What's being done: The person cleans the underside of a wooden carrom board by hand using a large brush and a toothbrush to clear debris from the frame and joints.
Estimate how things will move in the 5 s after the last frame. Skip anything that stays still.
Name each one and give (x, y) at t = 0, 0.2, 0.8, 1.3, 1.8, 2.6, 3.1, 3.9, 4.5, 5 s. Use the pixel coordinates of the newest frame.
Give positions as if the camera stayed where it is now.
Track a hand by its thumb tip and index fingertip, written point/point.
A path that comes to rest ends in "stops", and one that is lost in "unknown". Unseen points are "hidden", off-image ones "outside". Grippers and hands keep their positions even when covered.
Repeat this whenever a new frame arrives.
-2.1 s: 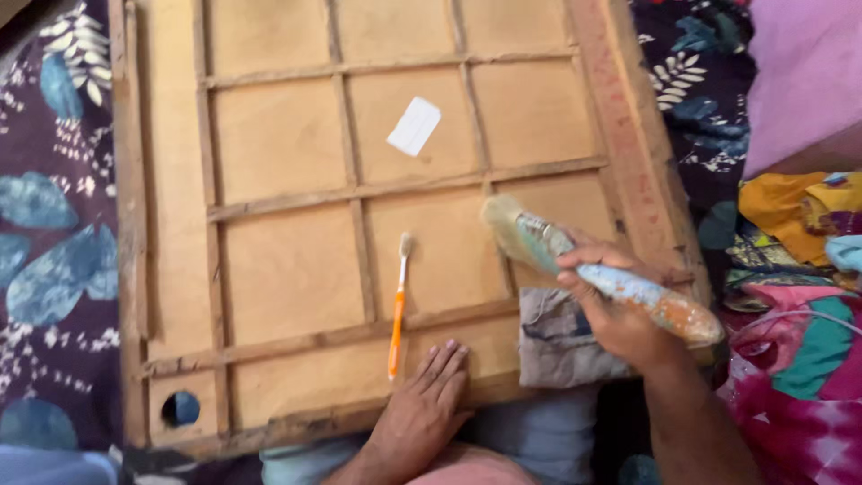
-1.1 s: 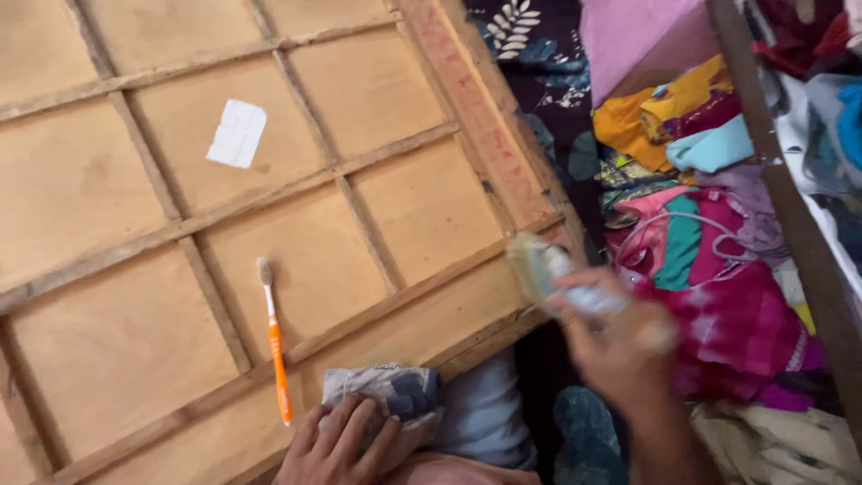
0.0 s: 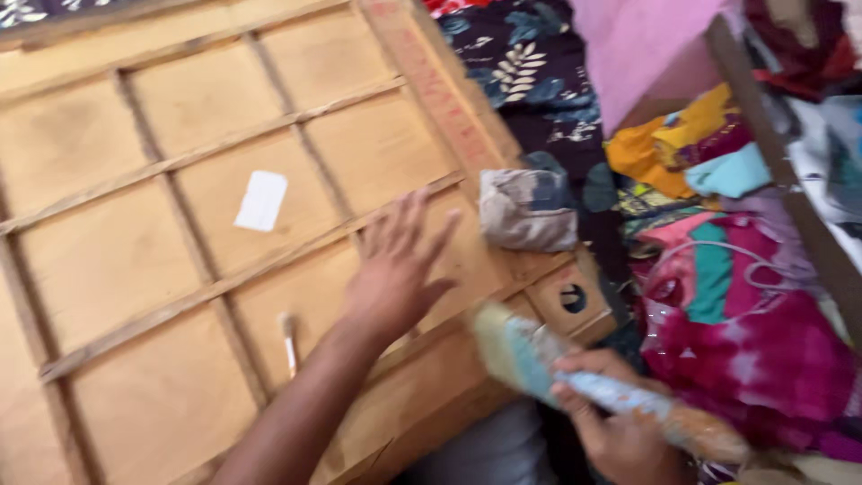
large paintbrush with blue, paint-stained handle: (590, 385) (539, 395) (546, 400) (502, 415) (439, 460) (448, 403) (443, 466) (581, 382) (516, 388) (402, 411)
orange and white toothbrush: (294, 372) (294, 372) (226, 418) (203, 388) (210, 343) (163, 373) (157, 393) (155, 401) (165, 410) (171, 416)
left hand: (454, 287)/(454, 216) (295, 362)/(271, 339) (216, 479)/(209, 483) (182, 446)/(191, 424) (185, 382)/(193, 383) (136, 417)/(144, 419) (131, 432)/(140, 435) (135, 438)/(143, 440) (141, 440)/(144, 440) (145, 441)/(144, 440)
right hand: (554, 383)/(562, 367) (515, 397)/(528, 381) (509, 404)/(519, 389) (469, 423)/(471, 408) (419, 475)/(420, 457) (421, 425)/(420, 409) outside/(425, 473) (547, 372)/(563, 366) (479, 392)/(490, 382) (379, 429)/(373, 416)

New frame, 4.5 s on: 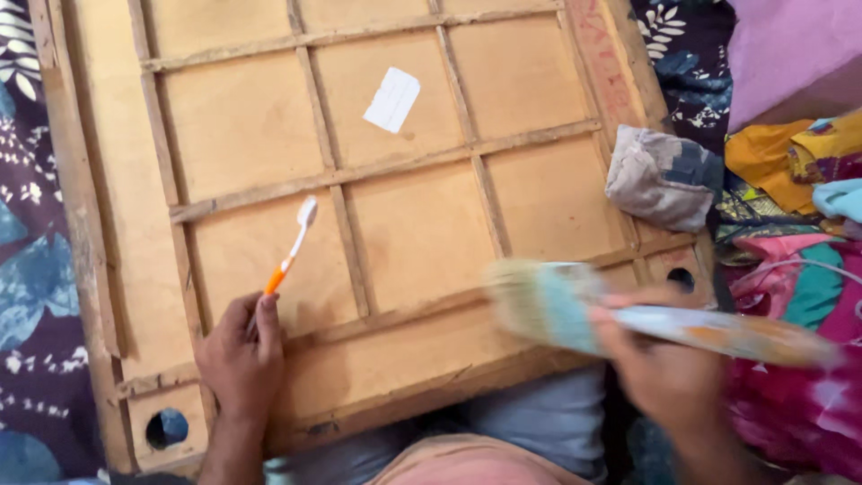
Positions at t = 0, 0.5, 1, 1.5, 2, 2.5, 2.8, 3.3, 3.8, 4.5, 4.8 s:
large paintbrush with blue, paint-stained handle: (644, 321) (536, 316) (579, 150) (568, 123) (551, 128) (437, 202) (564, 197) (514, 220) outside outside (504, 11)
orange and white toothbrush: (276, 278) (280, 282) (282, 280) (282, 276) (287, 277) (266, 275) (272, 279) (257, 275) (267, 273) (359, 132) (371, 132)
left hand: (268, 294)/(266, 296) (272, 296)/(267, 295) (274, 294)/(268, 294) (275, 287)/(268, 287) (278, 290)/(270, 291) (261, 291)/(257, 286) (265, 292)/(260, 290) (252, 292)/(249, 289) (261, 291)/(254, 288) (352, 147)/(349, 155) (362, 150)/(359, 157)
right hand: (601, 318)/(614, 311) (507, 328)/(508, 314) (551, 161)/(556, 155) (533, 128)/(554, 122) (515, 130)/(530, 128) (411, 218)/(420, 210) (523, 207)/(533, 196) (487, 235)/(493, 222) (500, 4)/outside outside (482, 37)/(497, 34)

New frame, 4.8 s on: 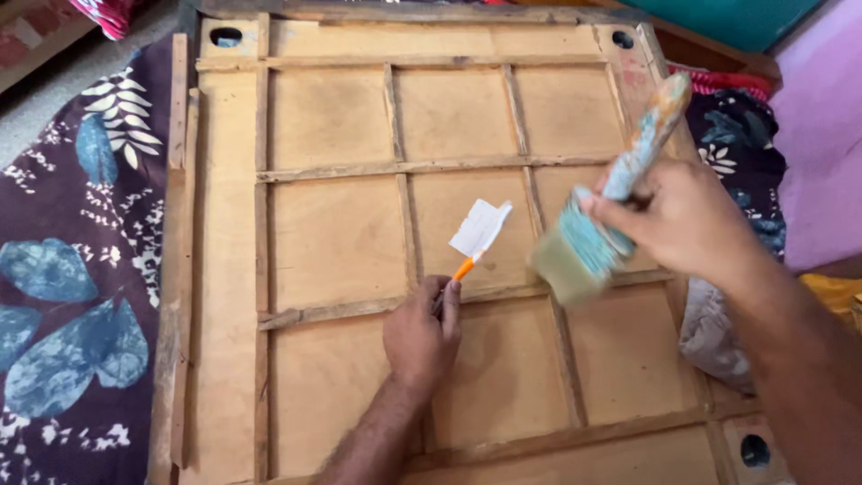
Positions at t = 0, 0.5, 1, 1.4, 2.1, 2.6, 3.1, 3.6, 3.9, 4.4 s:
large paintbrush with blue, paint-stained handle: (618, 187) (587, 187) (609, 124) outside (511, 47) (547, 49) (592, 55) (450, 57) (441, 47) (428, 80)
right hand: (594, 208)/(606, 202) (566, 201)/(589, 197) (587, 138)/(596, 120) (541, 5)/(560, 1) (502, 60)/(506, 43) (539, 62)/(544, 45) (582, 69)/(587, 54) (438, 66)/(443, 53) (422, 45)/(433, 41) (415, 87)/(429, 88)

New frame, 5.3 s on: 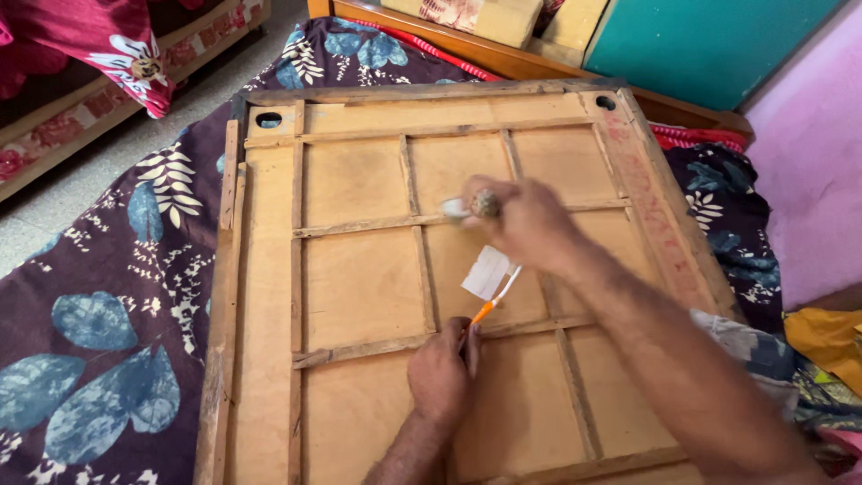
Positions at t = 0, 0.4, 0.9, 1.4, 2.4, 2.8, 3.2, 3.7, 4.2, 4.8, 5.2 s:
large paintbrush with blue, paint-stained handle: (469, 207) (517, 212) (483, 207) (495, 227) (525, 398) (539, 425) (539, 417) outside outside outside outside
orange and white toothbrush: (483, 311) (486, 313) (489, 320) (396, 315) (387, 304) (398, 298) (398, 301) (403, 299) (402, 299) (419, 299) (417, 297)
left hand: (476, 327)/(467, 328) (478, 331)/(469, 329) (480, 337)/(472, 337) (402, 335)/(419, 347) (391, 328)/(408, 330) (398, 324)/(409, 319) (398, 325)/(409, 324) (400, 323)/(412, 322) (404, 321)/(413, 324) (423, 319)/(427, 325) (424, 319)/(428, 326)
right hand: (462, 222)/(468, 210) (512, 225)/(511, 213) (469, 207)/(480, 202) (474, 224)/(486, 230) (499, 405)/(512, 389) (514, 433)/(527, 427) (513, 428)/(526, 411) outside outside outside outside

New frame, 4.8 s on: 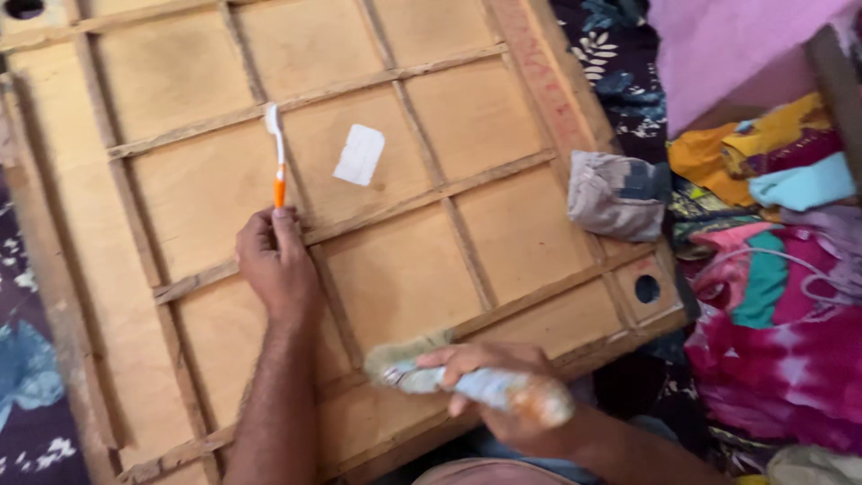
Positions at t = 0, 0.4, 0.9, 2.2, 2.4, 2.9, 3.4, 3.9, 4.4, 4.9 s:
large paintbrush with blue, paint-stained handle: (465, 381) (655, 274) (574, 315) (378, 363) (332, 372) (453, 429) (320, 388) (295, 312) (297, 285) (251, 182)
orange and white toothbrush: (279, 191) (280, 189) (280, 194) (457, 301) stops
left hand: (279, 209)/(290, 216) (282, 209)/(294, 217) (283, 214)/(294, 220) (399, 352)/(381, 318) (352, 363)/(333, 331) (461, 434)/(457, 375) (375, 390)/(358, 355) (344, 294)/(321, 260) (343, 264)/(313, 240) (284, 169)/(254, 175)
right hand: (475, 385)/(460, 383) (647, 288)/(652, 274) (562, 325)/(562, 320) (472, 316)/(452, 290) (448, 322)/(436, 296) (453, 317)/(450, 304) stops

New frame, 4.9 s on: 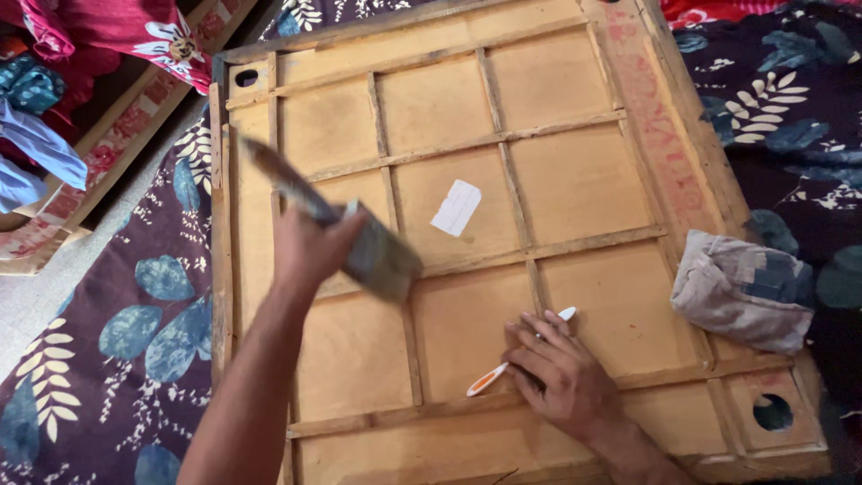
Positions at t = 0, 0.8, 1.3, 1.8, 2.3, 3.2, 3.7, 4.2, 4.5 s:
large paintbrush with blue, paint-stained handle: (337, 224) (336, 123) (343, 76) (394, 120) (279, 124) (220, 65) (240, 90) (225, 241) (230, 235)
left hand: (361, 214)/(343, 216) (350, 117)/(331, 129) (371, 72)/(350, 46) (395, 119)/(419, 92) (276, 127)/(287, 95) (241, 63)/(217, 40) (256, 111)/(231, 105) (247, 233)/(235, 212) (254, 222)/(238, 204)
right hand: (512, 369)/(509, 353) (514, 368)/(515, 354) (512, 368)/(519, 361) (524, 368)/(516, 362) (526, 369)/(518, 365) (533, 347)/(529, 338) (529, 363)/(524, 354) (511, 376)/(513, 362) (514, 381)/(512, 366)

